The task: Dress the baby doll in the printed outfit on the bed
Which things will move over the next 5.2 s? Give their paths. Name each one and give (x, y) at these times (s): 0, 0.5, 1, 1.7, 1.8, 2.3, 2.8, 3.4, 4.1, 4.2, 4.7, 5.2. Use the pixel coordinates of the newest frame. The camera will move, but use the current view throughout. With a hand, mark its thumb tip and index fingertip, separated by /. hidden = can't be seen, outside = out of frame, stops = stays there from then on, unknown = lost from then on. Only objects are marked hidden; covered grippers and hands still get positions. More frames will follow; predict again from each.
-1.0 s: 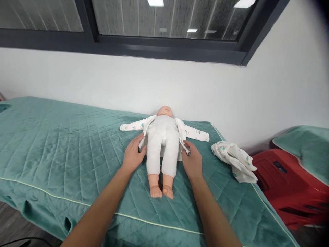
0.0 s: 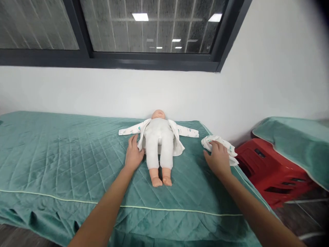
white printed baby pants: (222, 146) (205, 158) (200, 168) (177, 217) outside (113, 204) (137, 183) (143, 184) (153, 196) (153, 200) (162, 197) (156, 196)
left hand: (142, 148)/(138, 134) (142, 160)/(143, 151) (137, 158)/(138, 152) (165, 135)/(166, 125) (158, 123)/(157, 116) (117, 116)/(116, 123) (139, 141)/(141, 142) (151, 160)/(156, 155) (163, 167)/(166, 164) (165, 168)/(167, 166) (165, 176)/(163, 172) (169, 175)/(169, 173)
right hand: (205, 151)/(207, 144) (193, 170)/(200, 176) unknown

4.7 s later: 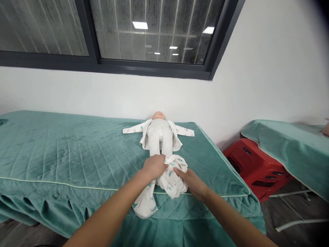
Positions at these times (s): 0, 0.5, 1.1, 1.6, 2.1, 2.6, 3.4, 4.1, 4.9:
white printed baby pants: (166, 180) (161, 180) (159, 164) (163, 156) (161, 154) (158, 150) (157, 152) (160, 151) (167, 167)
left hand: (167, 165)/(165, 163) (171, 163)/(171, 162) (170, 141)/(170, 142) (172, 133)/(170, 135) (166, 135)/(165, 133) (157, 132)/(159, 132) (154, 130)/(155, 135) (156, 131)/(158, 134) (159, 165)/(159, 161)
right hand: (174, 167)/(169, 170) (173, 164)/(170, 164) (175, 149)/(174, 146) (175, 138)/(174, 137) (172, 140)/(174, 138) (158, 135)/(159, 136) (159, 140)/(156, 141) (159, 140)/(155, 140) (159, 153)/(158, 153)

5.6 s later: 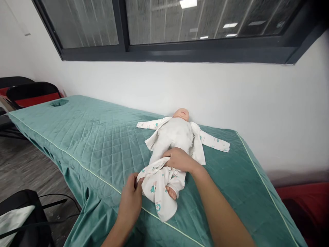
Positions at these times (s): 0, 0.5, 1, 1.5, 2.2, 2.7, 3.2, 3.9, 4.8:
white printed baby pants: (161, 184) (162, 180) (161, 172) (162, 170) (162, 169) (164, 168) stops
left hand: (144, 176)/(144, 180) (149, 167)/(148, 170) unknown
right hand: (164, 163)/(165, 165) (162, 161)/(162, 162) (161, 156)/(158, 154) (163, 151)/(160, 149) (162, 161)/(157, 145) (166, 152)/(161, 148) (168, 149)/(165, 146) (181, 141)/(179, 141) (199, 141)/(199, 146)

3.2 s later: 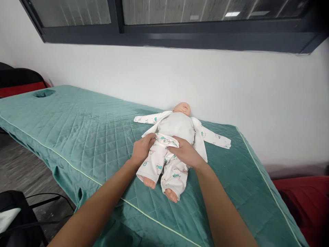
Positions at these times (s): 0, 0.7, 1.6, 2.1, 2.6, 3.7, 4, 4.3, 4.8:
white printed baby shirt: (199, 135) (199, 135) (200, 139) (204, 141) (204, 132) stops
left hand: (154, 140)/(155, 136) (144, 134)/(144, 133) (144, 129)/(145, 132) (138, 127)/(137, 123) (158, 133)/(158, 132) (168, 140)/(169, 141) (165, 131)/(164, 132) (163, 132)/(161, 132) (162, 135)/(161, 130)
right hand: (169, 147)/(165, 144) (184, 138)/(181, 139) (201, 138)/(201, 143) (213, 142)/(215, 142) (187, 137)/(186, 139) (174, 138)/(176, 143) (188, 134)/(187, 134) (195, 134)/(196, 132) (190, 135)/(192, 133)

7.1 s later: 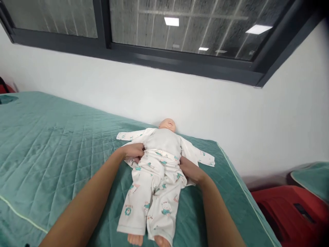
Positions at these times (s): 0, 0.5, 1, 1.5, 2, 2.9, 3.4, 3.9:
baby doll: (163, 145) (162, 138) (161, 141) (160, 137) stops
left hand: (143, 157)/(147, 154) (151, 153)/(153, 151) unknown

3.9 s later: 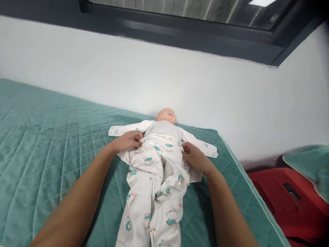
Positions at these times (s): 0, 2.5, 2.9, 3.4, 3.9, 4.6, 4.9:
left hand: (142, 145)/(141, 141) (156, 140)/(157, 138) (156, 142)/(157, 139) (156, 140)/(157, 136) (146, 138)/(150, 135) (157, 139)/(156, 136) (158, 139)/(154, 138)
right hand: (183, 154)/(182, 151) (176, 149)/(174, 146) (175, 150)/(172, 147) (177, 147)/(176, 146) (183, 144)/(182, 141) (176, 143)/(177, 141) (175, 144)/(178, 143)

